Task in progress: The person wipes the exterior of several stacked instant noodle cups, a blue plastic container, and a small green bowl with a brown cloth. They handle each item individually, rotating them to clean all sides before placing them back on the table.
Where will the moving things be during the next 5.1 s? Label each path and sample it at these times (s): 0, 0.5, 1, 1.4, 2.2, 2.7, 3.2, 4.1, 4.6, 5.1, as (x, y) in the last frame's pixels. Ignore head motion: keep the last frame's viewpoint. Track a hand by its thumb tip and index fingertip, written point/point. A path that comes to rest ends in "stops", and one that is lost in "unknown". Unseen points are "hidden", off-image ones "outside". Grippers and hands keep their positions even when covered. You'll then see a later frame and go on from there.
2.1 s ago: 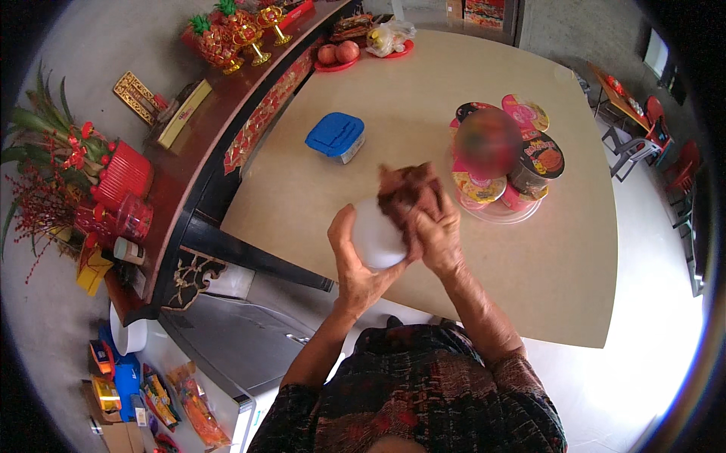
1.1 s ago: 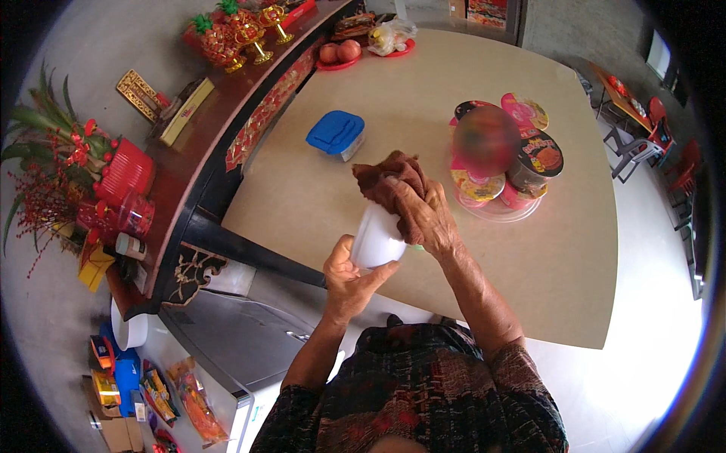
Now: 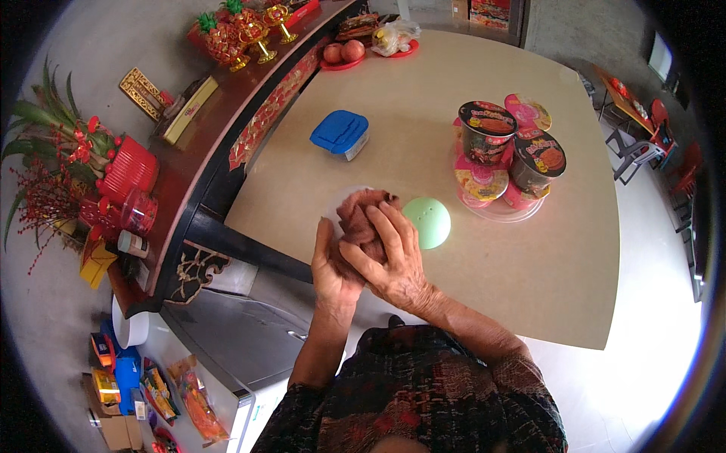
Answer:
white plastic dome-shaped bowl: (349, 213) (349, 208) (358, 216) (366, 222) (379, 250) (361, 220) (361, 219) (359, 218) (357, 218) (403, 221)
green plastic dome-shaped bowl: (428, 223) (428, 223) (428, 223) (428, 223) (428, 223) (428, 223) (428, 223) (364, 215) (337, 220) (379, 219)
brown cloth: (363, 223) (387, 224) (375, 231) (393, 191) (414, 271) (476, 256) (475, 259) (462, 260) (403, 220) (404, 251)
left hand: (320, 223)/(356, 201) (309, 219)/(337, 194) (339, 231)/(366, 213) (358, 232)/(355, 213) (382, 263)/(369, 219) (377, 222)/(342, 198) (446, 247)/(440, 192) (382, 230)/(345, 190) (338, 222)/(344, 199) (376, 226)/(385, 203)
right hand: (360, 259)/(347, 239) (375, 237)/(391, 191) (369, 247)/(354, 208) (387, 187)/(384, 172) (405, 281)/(412, 242) (474, 266)/(485, 233) (476, 265)/(484, 234) (459, 265)/(467, 232) (404, 221)/(402, 201) (394, 261)/(389, 230)

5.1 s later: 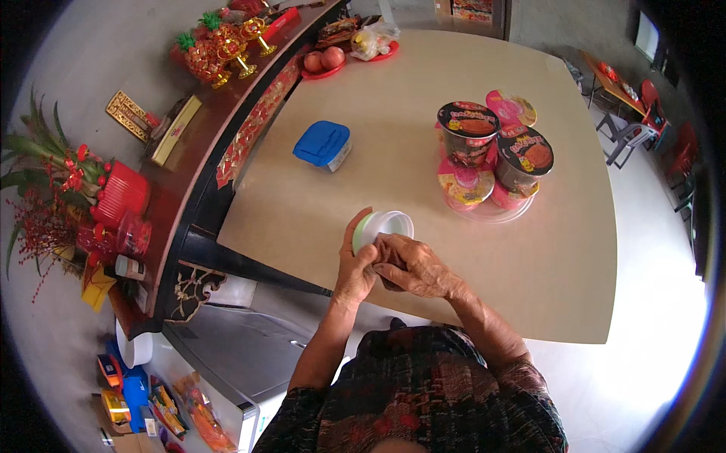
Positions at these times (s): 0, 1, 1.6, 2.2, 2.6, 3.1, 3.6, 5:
white plastic dome-shaped bowl: (389, 231) (365, 238) (362, 247) (385, 245) (385, 242) (378, 245) (373, 241) (407, 244)
green plastic dome-shaped bowl: (361, 233) hidden (360, 251) (363, 252) (363, 253) (363, 254) (355, 251) (367, 200)
brown cloth: (391, 260) (365, 241) (391, 243) (406, 295) (374, 264) (389, 253) (411, 272) (409, 292)
left hand: (361, 238)/(370, 212) (330, 246)/(353, 216) (318, 238)/(356, 218) (367, 256)/(354, 221) (342, 260)/(351, 221) (358, 266)/(351, 216) (382, 266)/(345, 220) (342, 195)/(344, 186)
right hand: (382, 271)/(375, 240) (365, 242)/(366, 221) (396, 268)/(382, 244) (402, 284)/(393, 271) (377, 281)/(364, 251) (382, 267)/(376, 238) (406, 273)/(395, 263) (398, 284)/(409, 275)

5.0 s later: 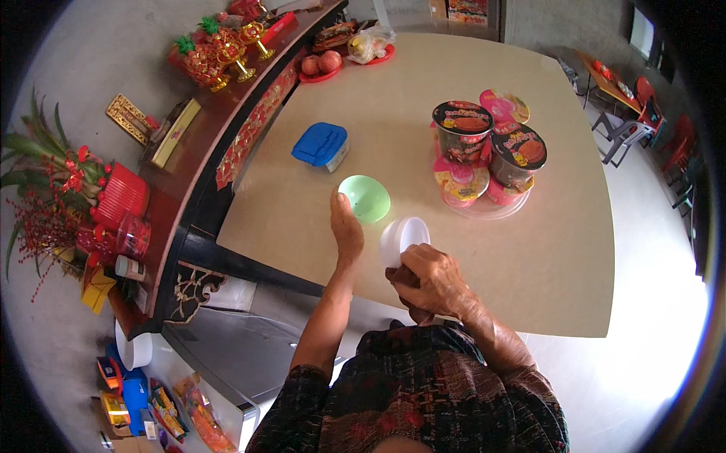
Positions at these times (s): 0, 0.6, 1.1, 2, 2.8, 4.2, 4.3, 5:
white plastic dome-shaped bowl: (404, 240) (388, 238) (377, 252) (386, 248) (390, 275) (396, 267) (377, 248) (383, 233)
brown cloth: (407, 288) (394, 285) (402, 242) (387, 264) (411, 257) (426, 233) (434, 239) (431, 210)
left hand: (340, 194)/(341, 186) (377, 248)/(364, 223) (348, 230)/(377, 220) (357, 246)/(374, 223) (427, 305)/(371, 224) (383, 231)/(380, 210) (376, 226)/(379, 207) (390, 235)/(410, 220)
right hand: (396, 280)/(407, 271) (384, 282)/(389, 270) (394, 247)/(402, 219) (381, 276)/(372, 258) (416, 273)/(408, 248) (431, 242)/(438, 216) (442, 245)/(445, 218) (434, 226)/(443, 189)

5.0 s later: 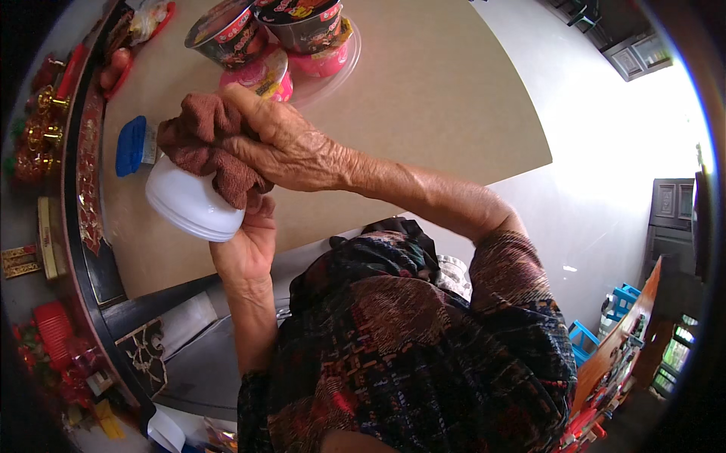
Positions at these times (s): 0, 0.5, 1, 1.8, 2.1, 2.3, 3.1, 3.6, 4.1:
white plastic dome-shaped bowl: (195, 200) (182, 234) (238, 212) (233, 211) (230, 210) (214, 198) (191, 218) (207, 229) (186, 218)
brown cloth: (211, 145) (203, 182) (230, 136) (210, 212) (237, 148) (261, 151) (229, 195) (256, 237) (221, 233)
left hand: (201, 198)/(217, 165) (207, 210)/(228, 178) (226, 215)/(246, 191) (194, 212)/(209, 164) (195, 221)/(224, 174) (175, 214)/(205, 170) (167, 231)/(203, 171) (195, 236)/(210, 182) (192, 220)/(187, 186)
right hand: (226, 159)/(212, 112) (208, 191)/(192, 139) (229, 189)/(196, 143) (226, 234)/(202, 209) (238, 163)/(232, 138) (242, 161)/(233, 136) (252, 205)/(213, 179) (251, 244)/(241, 228) (242, 234)/(210, 218)

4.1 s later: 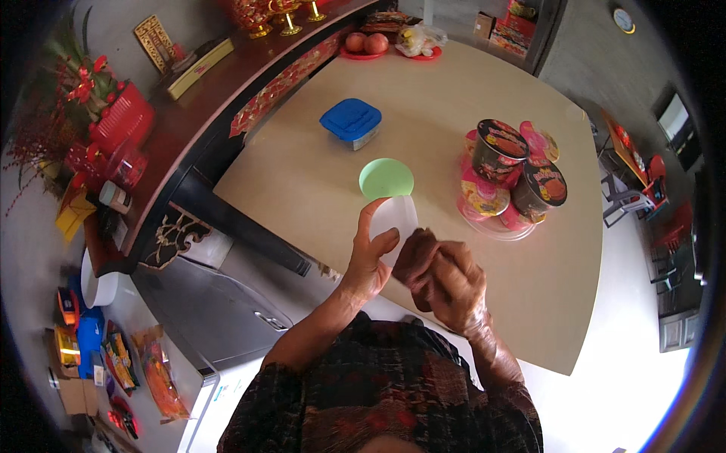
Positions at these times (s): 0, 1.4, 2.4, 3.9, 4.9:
white plastic dome-shaped bowl: (394, 228) (325, 179) (322, 183) (330, 182) (330, 182)
green plastic dome-shaped bowl: (386, 180) (386, 180) (386, 180) (396, 194) (412, 205)
brown cloth: (417, 264) (410, 263) (407, 261) (422, 247) (385, 241)
left hand: (393, 232)/(389, 202) (332, 183)/(308, 174) (306, 170)/(305, 174) (389, 211)/(393, 210) (395, 252)/(391, 220)
right hand: (423, 276)/(429, 253) (416, 267)/(414, 246) (411, 261)/(415, 241) (426, 249)/(433, 227) (395, 248)/(390, 223)

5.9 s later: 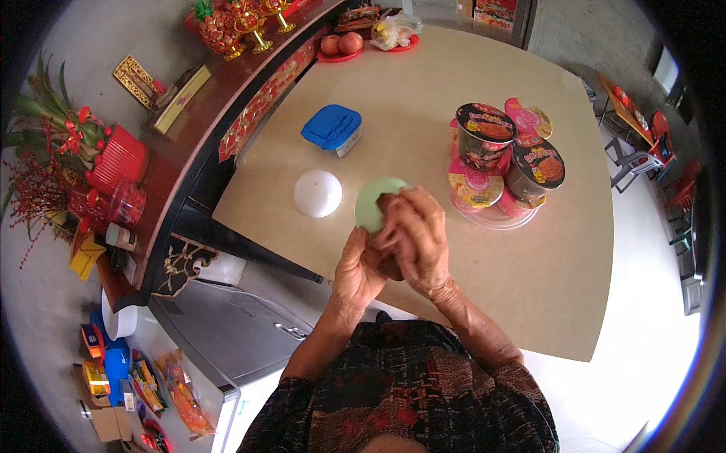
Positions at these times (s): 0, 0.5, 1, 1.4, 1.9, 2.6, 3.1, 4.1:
green plastic dome-shaped bowl: (379, 204) (391, 216) (376, 244) (375, 237) (374, 242) (366, 246) (356, 245) (379, 252)
brown cloth: (392, 232) (426, 223) (385, 222) (374, 272) (374, 282) (378, 237) (368, 226) (410, 227)
left hand: (353, 228)/(378, 211) (367, 227)/(365, 206) (344, 220)/(378, 203) (334, 234)/(371, 225) (338, 236)/(377, 229) (343, 235)/(374, 217) (331, 226)/(365, 206) (408, 266)/(374, 215)
right hand: (392, 239)/(395, 209) (424, 226)/(430, 195) (407, 238)/(397, 215) (376, 272)/(368, 259) (383, 302)/(367, 274) (384, 259)/(375, 228) (371, 242)/(368, 218) (407, 239)/(414, 217)

